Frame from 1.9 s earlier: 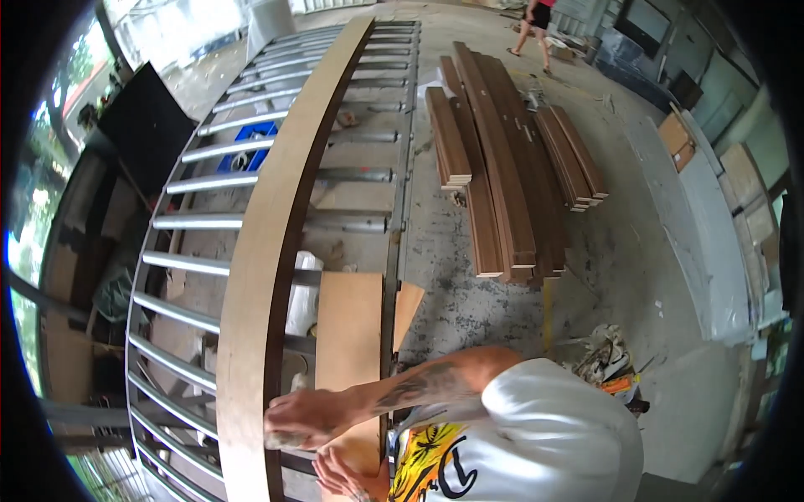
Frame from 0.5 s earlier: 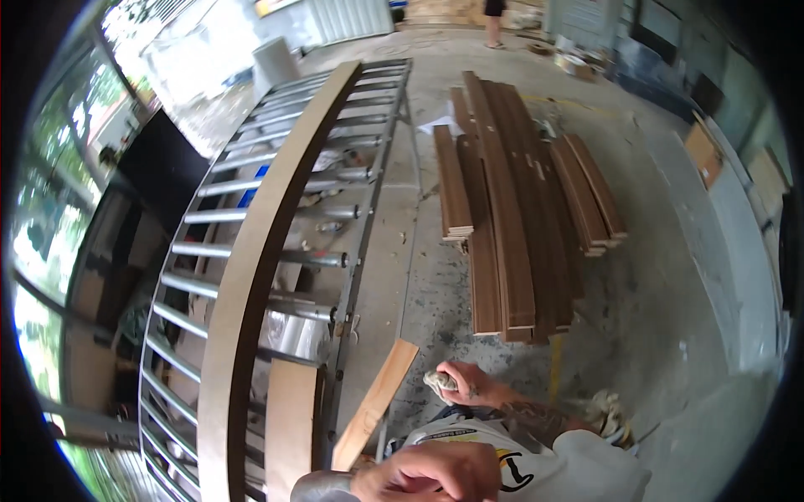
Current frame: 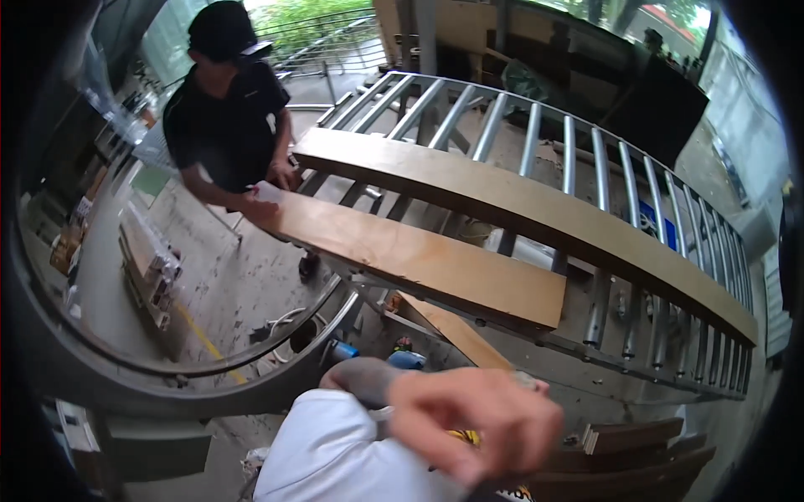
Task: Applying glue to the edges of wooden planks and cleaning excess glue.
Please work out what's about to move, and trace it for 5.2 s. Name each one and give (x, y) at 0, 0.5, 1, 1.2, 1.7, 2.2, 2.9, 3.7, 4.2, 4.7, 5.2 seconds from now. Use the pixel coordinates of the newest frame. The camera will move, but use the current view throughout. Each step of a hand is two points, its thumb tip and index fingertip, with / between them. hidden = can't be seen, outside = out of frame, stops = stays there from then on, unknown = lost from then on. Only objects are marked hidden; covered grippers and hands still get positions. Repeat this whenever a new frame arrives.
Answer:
crumpled beige rag: (530, 382) (520, 355) (507, 322) (490, 276) (465, 259) (484, 270) (441, 252) (344, 203) (307, 186) (300, 185) (296, 183)
short light wooden plank: (408, 255) (408, 255) (408, 255) (374, 273) (370, 278) (357, 270) (337, 259) (321, 257) (312, 235) (304, 225) (302, 223)
left hand: (461, 488)/(480, 484) (301, 256)/(330, 298) (225, 146)/(262, 133) (256, 164)/(294, 160) (332, 244)/(324, 220) (303, 233)/(296, 219) (285, 207)/(283, 192) (273, 186)/(281, 194) (275, 187)/(283, 193) unknown
right hand: (515, 391)/(526, 381) (483, 360)/(492, 351) (502, 339)/(511, 324) (491, 284)/(496, 268) (467, 266)/(471, 247) (487, 276)/(493, 258) (444, 256)/(446, 240) (339, 207)/(342, 201) (296, 192)/(304, 193) (289, 190)/(299, 191) (284, 191)/(294, 195)

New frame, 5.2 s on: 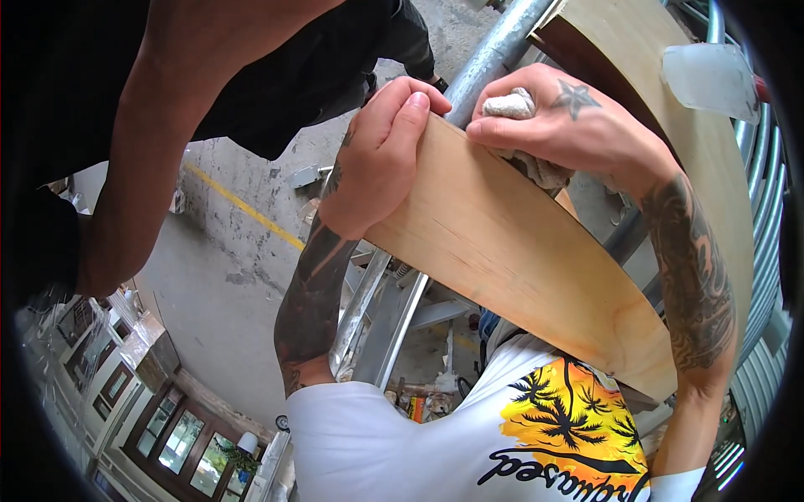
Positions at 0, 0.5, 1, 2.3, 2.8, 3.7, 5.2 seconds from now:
crumpled beige rag: (510, 107) (505, 98) (648, 325) hidden (505, 405) (479, 467) (514, 489)
short light wooden plank: (521, 251) (527, 250) (612, 311) (661, 387) (661, 387) hidden hidden
left hand: (418, 95)/(440, 111) (419, 88)/(441, 107) (403, 92)/(417, 105) (639, 386)/(640, 385) (569, 429)/(568, 432) (494, 467)/(480, 467) (510, 491)/(516, 492)
right hand: (479, 145)/(489, 132) (476, 129)/(486, 114) (632, 308)/(648, 295) (556, 371)/(564, 366) (501, 406)/(498, 410) (466, 471)/(463, 472) (508, 492)/(509, 489)

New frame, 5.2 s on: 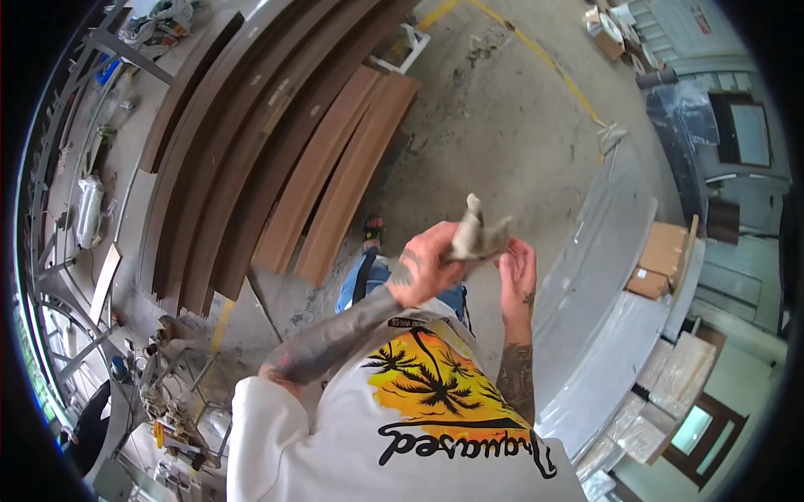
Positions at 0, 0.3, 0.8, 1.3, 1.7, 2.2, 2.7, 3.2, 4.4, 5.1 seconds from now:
crumpled beige rag: (477, 235) (460, 159) (440, 113) (432, 94) (398, 123) (418, 111) (429, 125) (425, 117) (306, 287) (400, 78)
left hand: (461, 264)/(475, 233) (455, 212)/(479, 183) (418, 133)/(412, 130) (409, 131)/(391, 144) (410, 135)/(416, 124) (418, 167)/(397, 156) (419, 180)/(397, 171) (428, 131)/(419, 116) (300, 301)/(305, 281) (353, 243)/(315, 233)
right hand: (506, 256)/(510, 241) (482, 165)/(461, 161) (455, 76)/(429, 94) (439, 84)/(423, 88) (442, 141)/(428, 118) (459, 61)/(432, 64) (465, 58)/(436, 61) (465, 115)/(446, 111) (323, 285)/(306, 282) (406, 85)/(403, 70)

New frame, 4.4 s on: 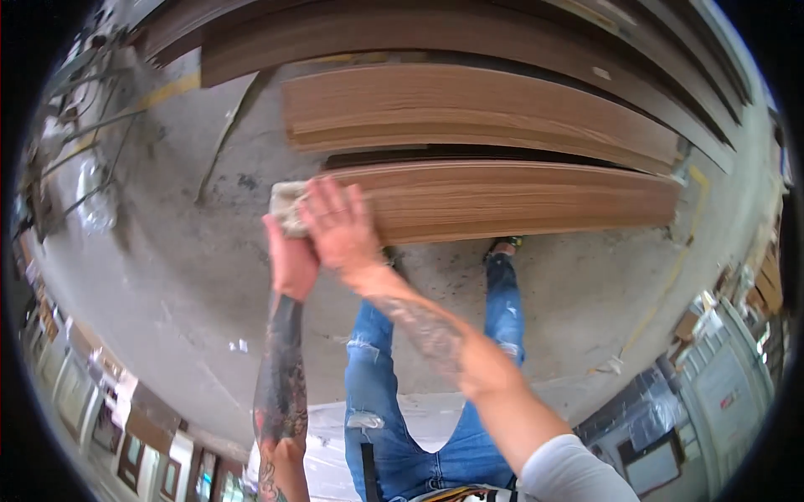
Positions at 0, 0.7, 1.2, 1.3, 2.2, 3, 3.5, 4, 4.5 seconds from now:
crumpled beige rag: (291, 207) (663, 191) (597, 189) (591, 193) (623, 188) (623, 213) (644, 190) (650, 171) (635, 197)
left hand: (260, 217)/(298, 190) (420, 245)/(407, 174) (536, 235)/(568, 171) (534, 233)/(567, 169) (526, 231)/(561, 166) (606, 176)/(618, 144) (605, 179)/(614, 151) (606, 184)/(616, 157) (610, 194)/(612, 159)
right hand: (315, 232)/(301, 202) (658, 203)/(671, 192) (600, 212)/(608, 188) (597, 210)/(602, 191) (630, 194)/(621, 205) (612, 212)/(630, 216) (649, 199)/(641, 193) (646, 180)/(654, 176) (638, 214)/(643, 194)

